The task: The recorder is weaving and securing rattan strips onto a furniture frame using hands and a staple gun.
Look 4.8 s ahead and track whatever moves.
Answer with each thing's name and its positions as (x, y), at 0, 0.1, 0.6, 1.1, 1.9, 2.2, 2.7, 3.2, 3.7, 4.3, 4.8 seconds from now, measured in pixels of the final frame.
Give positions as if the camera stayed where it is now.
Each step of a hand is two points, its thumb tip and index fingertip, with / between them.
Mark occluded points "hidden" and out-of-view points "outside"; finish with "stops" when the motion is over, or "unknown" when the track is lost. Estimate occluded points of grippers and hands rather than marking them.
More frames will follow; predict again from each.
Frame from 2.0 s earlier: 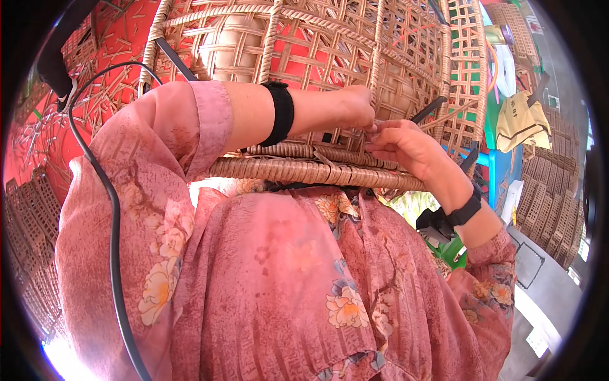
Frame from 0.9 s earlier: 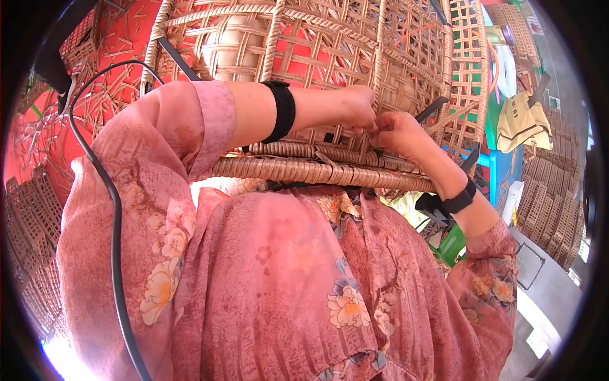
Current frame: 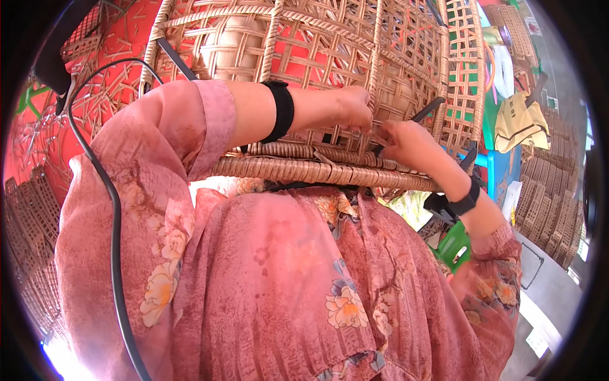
thin tan rattan strip: (377, 137) (386, 139) (410, 129) (434, 119) (405, 129) (407, 132) (372, 135) (379, 147) (386, 163) (458, 179) (454, 158)
right hand: (388, 147)/(386, 137) (410, 143)/(411, 138) (487, 114)/(485, 106) (479, 100)/(472, 90) (388, 125)/(381, 119) (388, 130)/(383, 126) (385, 155)/(378, 148) (366, 146)/(368, 146) (431, 200)/(425, 200) (564, 253)/(558, 238) (549, 186)/(549, 163)

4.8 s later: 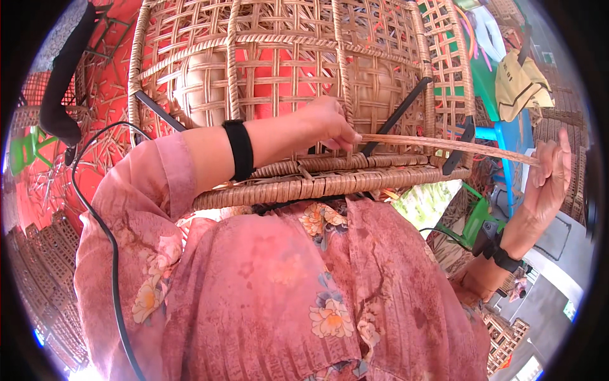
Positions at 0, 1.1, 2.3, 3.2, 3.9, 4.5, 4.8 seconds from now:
thin tan rattan strip: (445, 144) (468, 141) (358, 141) (397, 118) (427, 101) (411, 86) (412, 85)
left hand: (359, 140)/(348, 135) (355, 145)/(348, 142) (358, 130)/(352, 135) (356, 147)/(353, 145) (358, 148)/(356, 141) stops
right hand: (559, 153)/(554, 125) (368, 148)/(364, 145) (371, 143)/(370, 151) (374, 139)/(377, 136) (372, 142)/(377, 137) (370, 144)/(369, 146) (372, 139)/(368, 136)

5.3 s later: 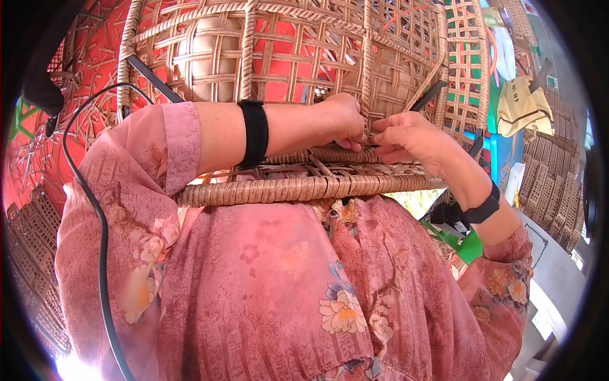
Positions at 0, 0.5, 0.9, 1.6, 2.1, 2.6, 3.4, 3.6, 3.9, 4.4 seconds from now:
thin tan rattan strip: (424, 86) (424, 87) (430, 99) (454, 121) hidden hidden hidden hidden (310, 192) (406, 200)
left hand: (363, 138)/(363, 135) (363, 137)/(362, 134) (362, 139)/(361, 133) (359, 138)/(355, 134) (353, 144)/(342, 142) (348, 144)/(339, 134) (349, 148)/(334, 139) (360, 168)/(336, 158) (423, 176)/(396, 174) (356, 135)/(345, 145)
right hand: (377, 136)/(373, 134) (376, 137)/(374, 141) (379, 137)/(373, 136) (376, 139)/(361, 125) (377, 148)/(363, 131) (376, 143)/(372, 135) (372, 140)/(375, 139) (373, 135)/(373, 139) (375, 137)/(363, 140) (368, 150)/(359, 127)

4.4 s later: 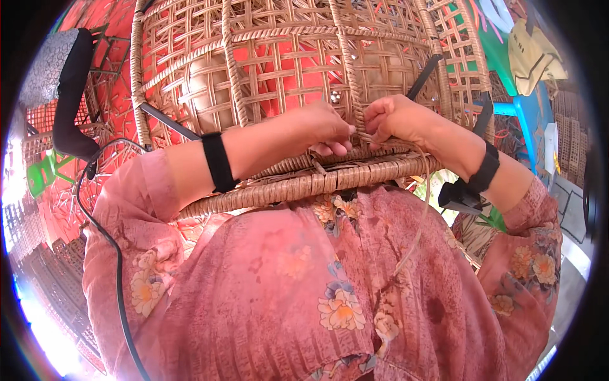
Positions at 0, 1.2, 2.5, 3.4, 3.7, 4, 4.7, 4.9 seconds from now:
thin tan rattan strip: (425, 186) hidden (443, 164) (369, 132) hidden hidden hidden hidden
left hand: (355, 130)/(348, 143) (370, 132)/(367, 141) (369, 131)/(362, 143) (361, 138)/(352, 144) (355, 143)/(353, 145) (352, 144)/(353, 142) (352, 139)/(347, 137) (356, 145)/(344, 144)
right hand: (374, 142)/(362, 123) (376, 131)/(383, 119) (384, 147)/(378, 142) (374, 137)/(386, 139) (375, 139)/(384, 138) (375, 140)/(381, 137) (374, 140)/(382, 143) (375, 140)/(378, 143)

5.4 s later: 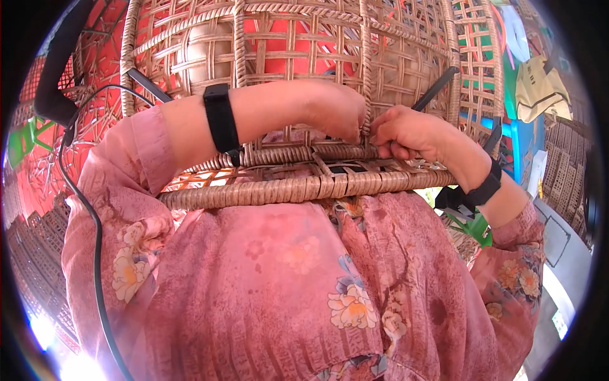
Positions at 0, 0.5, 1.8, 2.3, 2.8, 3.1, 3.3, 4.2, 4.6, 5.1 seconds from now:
thin tan rattan strip: hidden (376, 121) (370, 132) (429, 164) (445, 157) (429, 97) (392, 78) (386, 165) (392, 183) (424, 164)
left hand: (353, 141)/(341, 132) (353, 159)/(342, 145) (378, 137)/(363, 143) (373, 138)/(365, 141) (372, 141)/(361, 145) (370, 140)/(362, 144) (373, 142)/(362, 145) (373, 146)/(363, 146) (365, 152)/(349, 146) (367, 160)/(348, 142)
right hand: (376, 140)/(380, 146) (362, 130)/(374, 143) (380, 158)/(380, 154) (406, 154)/(407, 146) (410, 151)/(399, 150) (406, 152)/(400, 149) (406, 137)/(405, 137) (466, 150)/(453, 153) (410, 193)/(402, 185) (393, 209)/(387, 203)

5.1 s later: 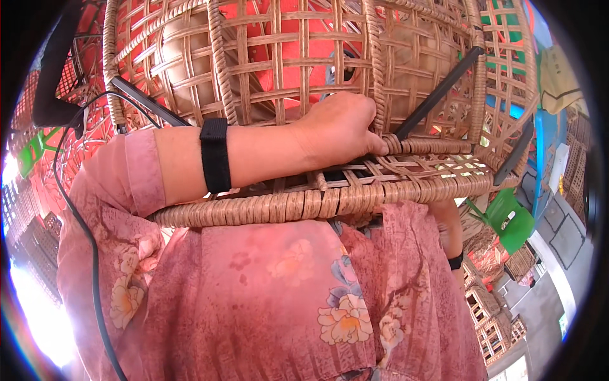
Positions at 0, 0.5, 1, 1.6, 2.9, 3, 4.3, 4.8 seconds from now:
thin tan rattan strip: (442, 157) (498, 130) (482, 128) (393, 103) (398, 122) (398, 122) (403, 130) (387, 167)
left hand: (380, 148)/(358, 129) (381, 142)/(364, 128) (391, 142)/(372, 142) (389, 133)/(380, 135) (397, 133)/(378, 135) (398, 133)/(378, 135) (394, 131)/(377, 135) (398, 129)/(382, 134)
right hand: (408, 200)/(402, 193) (505, 148)/(478, 142) (521, 109)/(463, 118) (418, 146)/(410, 144) (419, 151)/(418, 141) (419, 153)/(419, 142) (416, 158)/(413, 151) (432, 133)/(427, 122)

